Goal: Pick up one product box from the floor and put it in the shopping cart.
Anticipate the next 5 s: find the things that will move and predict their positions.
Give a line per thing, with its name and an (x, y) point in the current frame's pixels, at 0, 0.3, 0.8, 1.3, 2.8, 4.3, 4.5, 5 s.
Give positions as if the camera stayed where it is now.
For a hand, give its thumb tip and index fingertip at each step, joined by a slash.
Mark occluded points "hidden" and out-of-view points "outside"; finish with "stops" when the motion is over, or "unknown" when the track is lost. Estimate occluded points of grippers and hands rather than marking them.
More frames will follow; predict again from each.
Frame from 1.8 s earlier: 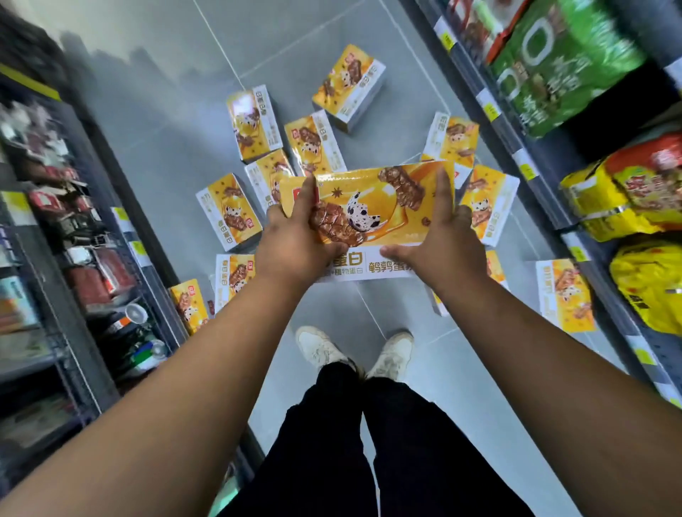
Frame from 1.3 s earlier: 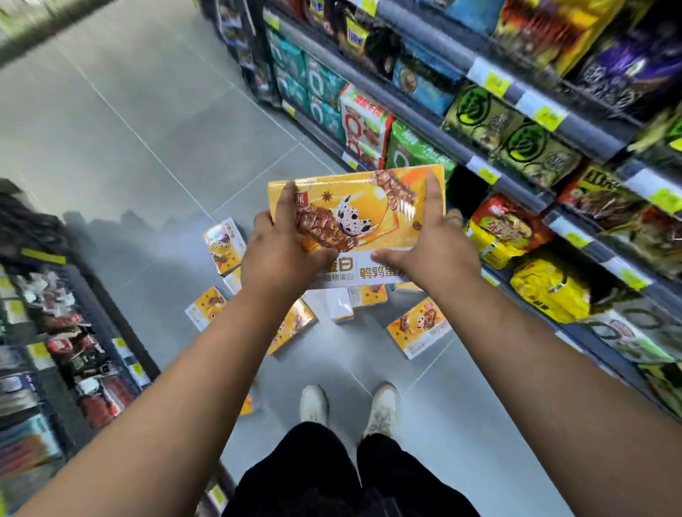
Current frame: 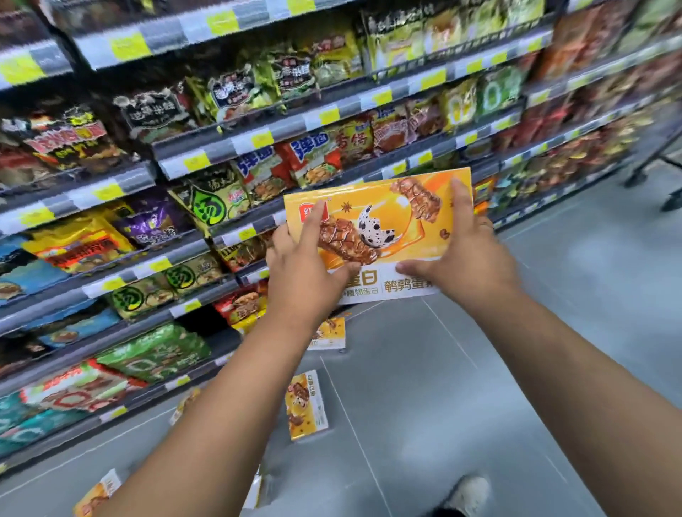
yellow and white snack box: (378, 235) (483, 197) (608, 131) (668, 61) outside outside outside outside
left hand: (359, 255)/(316, 193) (476, 208)/(443, 148) (583, 140)/(568, 86) (638, 80)/(638, 34) outside outside outside outside
right hand: (395, 266)/(459, 177) (510, 220)/(585, 141) (613, 155)/outside (662, 92)/outside outside outside outside outside

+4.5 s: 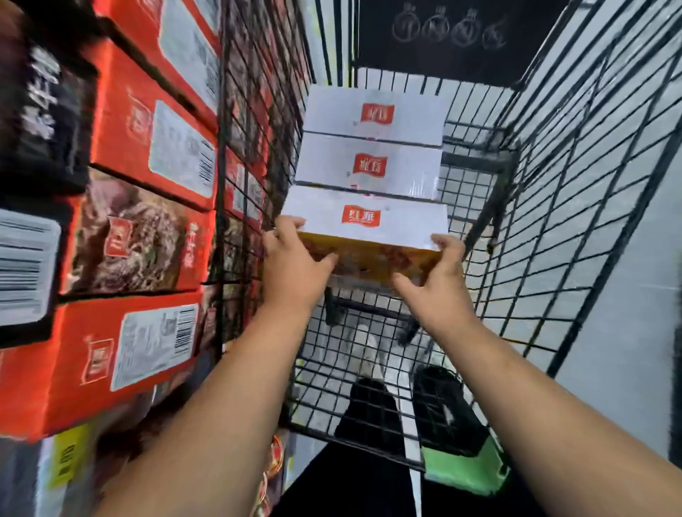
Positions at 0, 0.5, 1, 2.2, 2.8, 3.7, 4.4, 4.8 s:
left hand: (332, 255)/(299, 224) (341, 261)/(314, 240) (335, 247)/(314, 223) unknown
right hand: (391, 273)/(430, 237) (399, 270)/(414, 250) (399, 263)/(421, 232) unknown

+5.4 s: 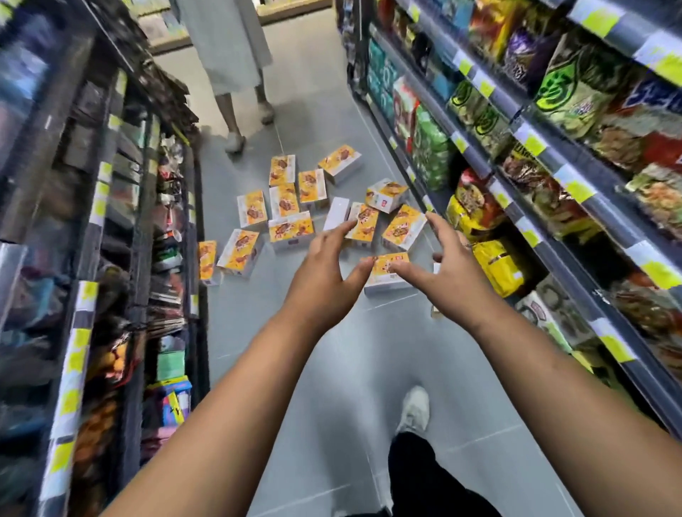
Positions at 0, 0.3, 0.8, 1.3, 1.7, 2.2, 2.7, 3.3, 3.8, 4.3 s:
yellow and white snack box: (387, 271) (387, 271) (387, 271) (388, 268) (387, 282) (382, 270) (386, 211) (421, 132) (501, 109) (641, 166)
left hand: (371, 252)/(355, 211) (385, 203)/(370, 178) (377, 211)/(365, 197) (380, 257)/(369, 243) (380, 271)/(367, 256) (374, 258)/(365, 241) (373, 196)/(363, 171) (399, 112)/(393, 63) (482, 86)/(490, 11) (622, 130)/(679, 26)
right hand: (397, 255)/(426, 205) (408, 205)/(429, 174) (395, 219)/(411, 203) (393, 256)/(404, 240) (392, 270)/(401, 250) (390, 257)/(401, 238) (394, 197)/(414, 171) (431, 115)/(477, 66) (528, 98)/(625, 22) outside

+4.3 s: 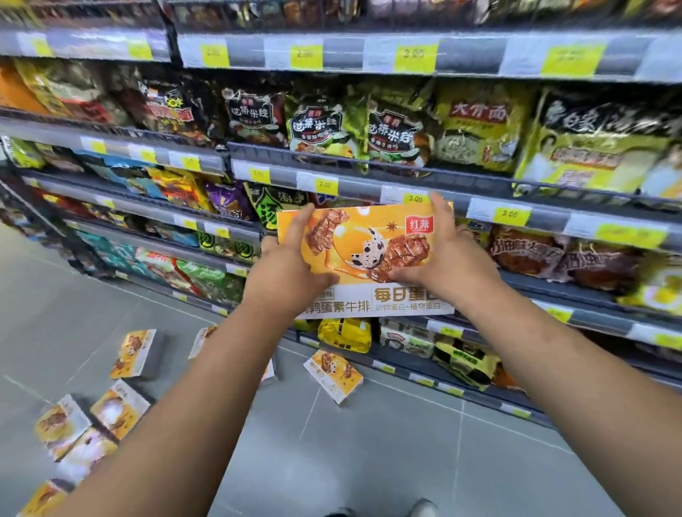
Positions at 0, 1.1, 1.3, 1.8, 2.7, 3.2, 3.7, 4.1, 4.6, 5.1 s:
yellow and white snack box: (365, 260) outside outside hidden hidden hidden hidden hidden outside outside
left hand: (337, 273)/(308, 201) outside outside unknown
right hand: (387, 273)/(434, 188) outside unknown

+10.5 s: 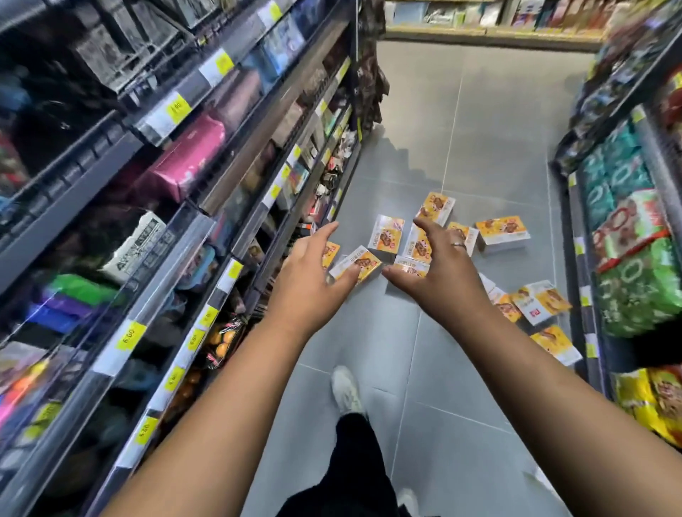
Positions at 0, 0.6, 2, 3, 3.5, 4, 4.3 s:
yellow and white snack box: (358, 264) (358, 264) (353, 270) (346, 206) (311, 134) (273, 111) (249, 123)
left hand: (355, 261)/(335, 217) (348, 200)/(330, 176) (355, 279)/(336, 265) (347, 220)/(320, 197) (312, 156)/(275, 118) (279, 138)/(221, 94) (265, 153)/(193, 118)
right hand: (384, 262)/(412, 210) (361, 202)/(374, 174) (359, 269)/(361, 247) (353, 205)/(360, 175) (323, 135)/(333, 91) (285, 112)/(281, 56) (266, 122)/(242, 65)

